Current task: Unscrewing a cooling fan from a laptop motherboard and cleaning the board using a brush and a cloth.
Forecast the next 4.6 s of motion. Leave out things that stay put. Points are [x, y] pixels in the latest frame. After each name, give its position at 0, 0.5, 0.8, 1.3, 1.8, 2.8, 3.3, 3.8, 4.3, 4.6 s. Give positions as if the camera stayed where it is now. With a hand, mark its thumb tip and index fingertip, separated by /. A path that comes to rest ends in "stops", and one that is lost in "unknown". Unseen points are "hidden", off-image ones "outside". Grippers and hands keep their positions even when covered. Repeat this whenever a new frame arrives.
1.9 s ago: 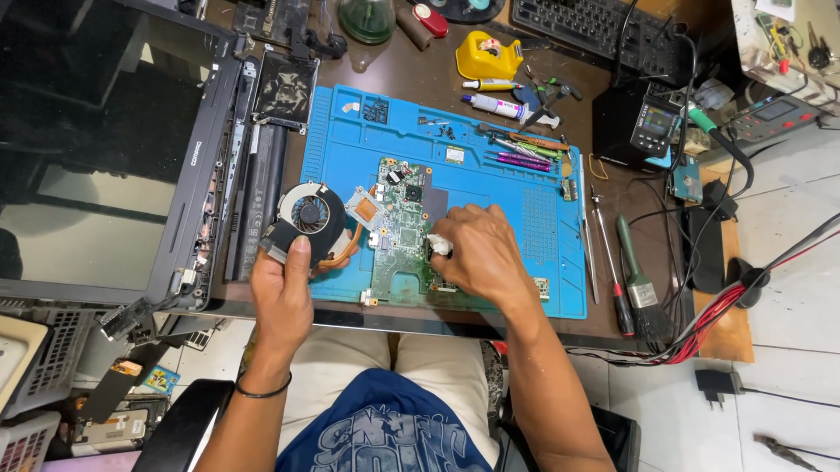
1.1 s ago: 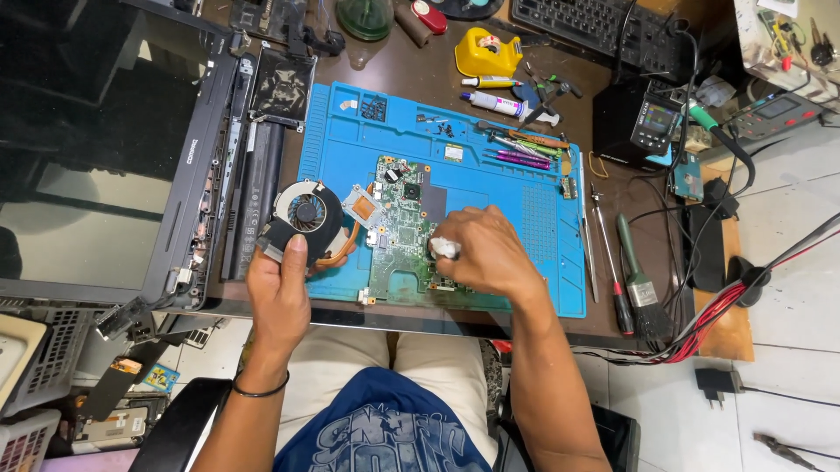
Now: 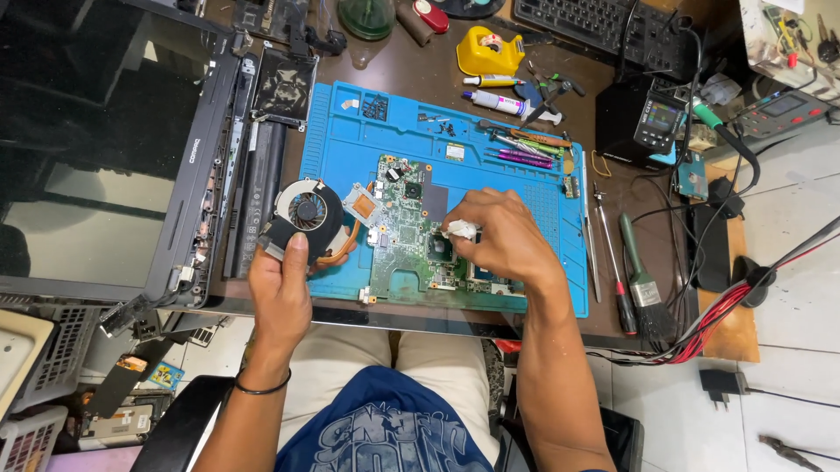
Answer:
small white cloth: [461, 229] [456, 231] [445, 239] [446, 234] [442, 238] [439, 234] [455, 244] [429, 236] [440, 244] [444, 258]
left hand: [310, 234]/[326, 222] [299, 234]/[314, 223] [300, 235]/[314, 223] [299, 236]/[313, 223] [306, 233]/[320, 222] [302, 236]/[315, 221] [295, 240]/[309, 223] [299, 244]/[317, 230] [297, 245]/[317, 242] [297, 245]/[317, 240]
right hand: [455, 242]/[446, 230] [450, 244]/[440, 234] [441, 248]/[431, 242] [443, 246]/[431, 236] [443, 250]/[428, 238] [430, 239]/[425, 231] [457, 247]/[460, 234] [431, 247]/[430, 245] [437, 243]/[444, 241] [445, 258]/[448, 254]

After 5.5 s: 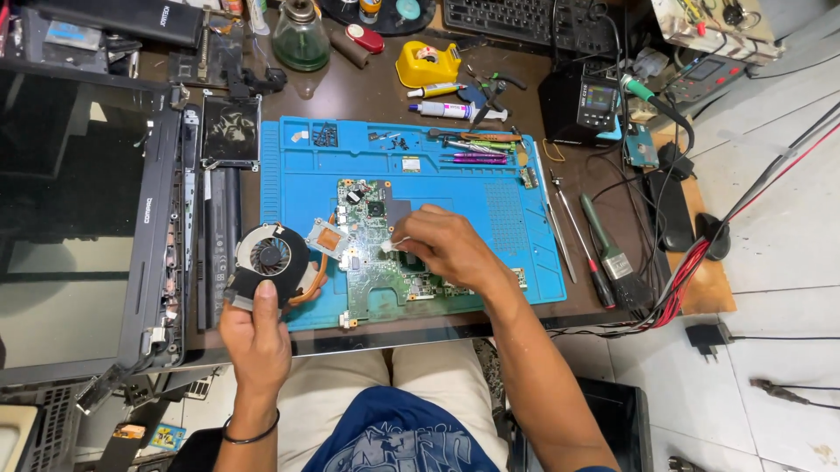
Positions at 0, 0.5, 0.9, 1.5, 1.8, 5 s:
black cooling fan with copper heatsink: [277, 264] [272, 265] [258, 267] [247, 266] [256, 264] [499, 187]
small white cloth: [392, 244] [398, 266] [548, 211] [535, 175] [515, 170] hidden
left hand: [268, 284]/[285, 266] [269, 283]/[278, 259] [255, 285]/[256, 269] [250, 282]/[238, 257] [247, 282]/[251, 267] unknown
right hand: [399, 247]/[398, 246] [408, 266]/[412, 268] [549, 210]/[549, 206] [542, 175]/[541, 172] [530, 183]/[527, 176] unknown

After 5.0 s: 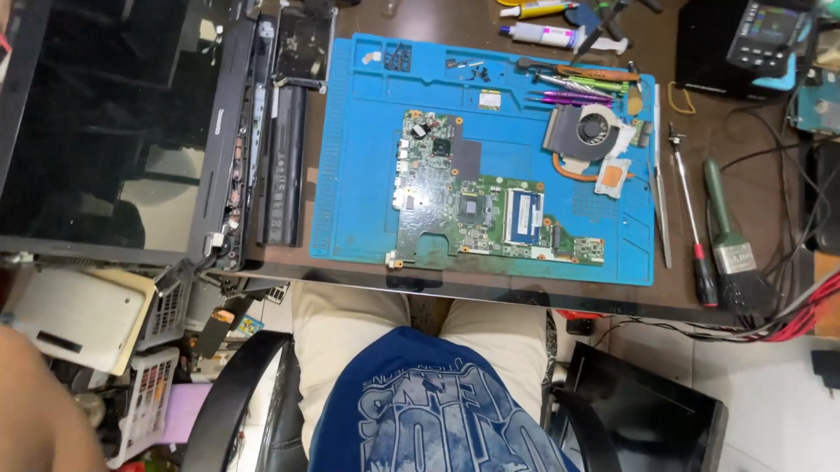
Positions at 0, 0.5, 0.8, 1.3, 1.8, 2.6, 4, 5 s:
long screwdriver with red and black handle: [690, 220] [690, 220] [690, 220] [686, 210] [683, 213] [715, 227] [699, 217] [681, 219]

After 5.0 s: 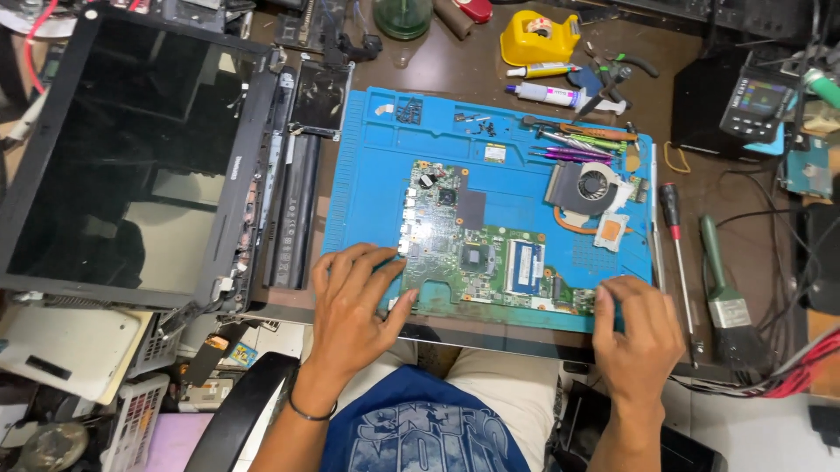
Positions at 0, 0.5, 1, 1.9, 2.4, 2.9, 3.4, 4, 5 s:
green-handled paintbrush: [726, 296] [743, 288] [749, 300] [478, 260] [480, 263] [475, 247] [450, 271] [571, 282] [753, 274]
left hand: [414, 290]/[404, 264] [414, 279]/[405, 246] [422, 302]/[411, 247] [406, 321]/[392, 230] [408, 320]/[395, 232] [411, 320]/[396, 232] [407, 321]/[395, 230] [411, 323]/[406, 238] [419, 283]/[412, 249]
right hand: [603, 286]/[605, 288] [729, 283]/[731, 271] [739, 305]/[757, 290] [475, 255]/[497, 246] [473, 259]/[493, 252] [463, 246]/[479, 232] [442, 279]/[450, 259] [545, 270]/[567, 265] [739, 270]/[764, 266]

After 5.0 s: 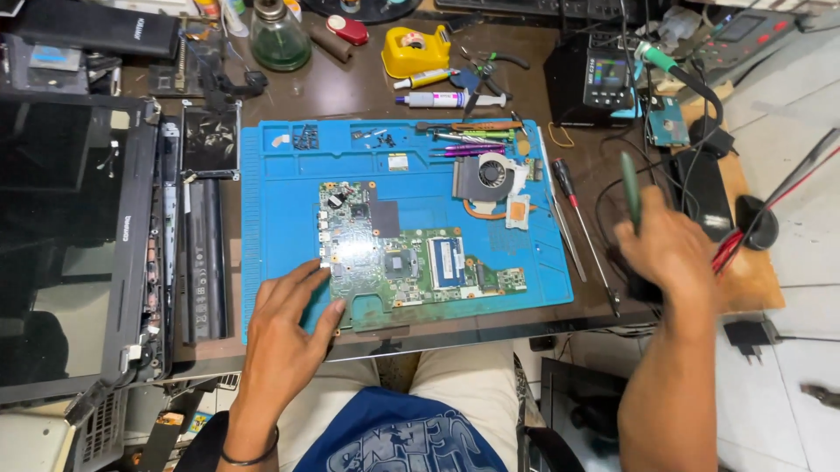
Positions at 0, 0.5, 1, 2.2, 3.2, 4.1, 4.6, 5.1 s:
green-handled paintbrush: [637, 226] [616, 223] stops
blue RAM module with white label: [445, 261] [445, 261] [445, 261] [452, 262] [409, 157] [390, 158] stops
left hand: [341, 305]/[330, 272] [384, 273]/[411, 254] [425, 257]/[441, 242] [459, 288]/[455, 252] [425, 154]/[387, 142] [452, 235]/[442, 234] stops
right hand: [625, 225]/[645, 217] [513, 265]/[509, 263] [454, 309]/[450, 293] [489, 279]/[486, 270] [492, 284]/[486, 273] [477, 316]/[464, 285] stops

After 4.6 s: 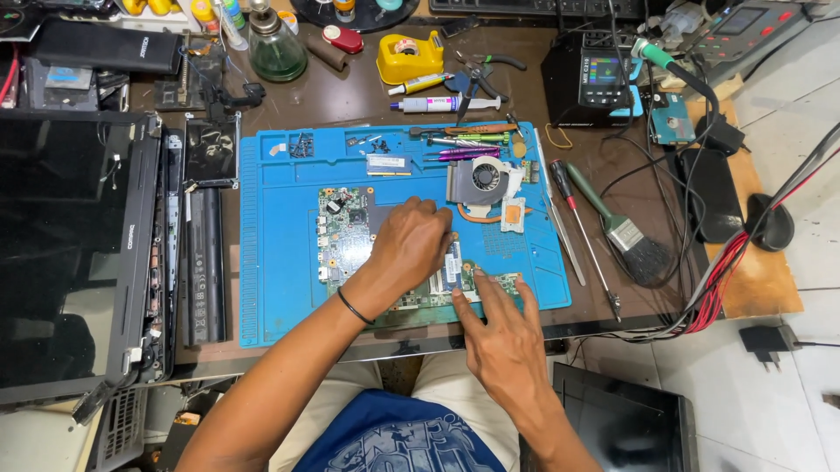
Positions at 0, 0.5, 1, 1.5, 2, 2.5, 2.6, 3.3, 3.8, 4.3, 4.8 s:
green-handled paintbrush: [616, 224] [616, 224] [616, 224] [616, 224] [616, 224] [616, 224] [616, 224] [616, 224] [616, 224] [643, 230] [473, 260]
blue RAM module with white label: [451, 266] [451, 266] [451, 266] [451, 266] [458, 266] [466, 273] [471, 265] [420, 204] [389, 166] stops
left hand: [444, 234]/[436, 234] [446, 237]/[439, 234] [440, 230]/[441, 229] [446, 236]/[443, 234] [458, 250]/[461, 232] [472, 297]/[478, 256] [491, 288]/[483, 244] [421, 155]/[391, 150] [360, 189]/[318, 166] [312, 361]/[273, 336] [344, 335]/[318, 323]
right hand: [472, 320]/[455, 290] [470, 319]/[456, 291] [478, 321]/[460, 299] [479, 322]/[461, 293] [486, 318]/[473, 305] [498, 319]/[482, 312] [500, 317]/[485, 315] [495, 324]/[479, 315] [569, 277]/[564, 266] [638, 246]/[646, 224] [458, 280]/[450, 267]

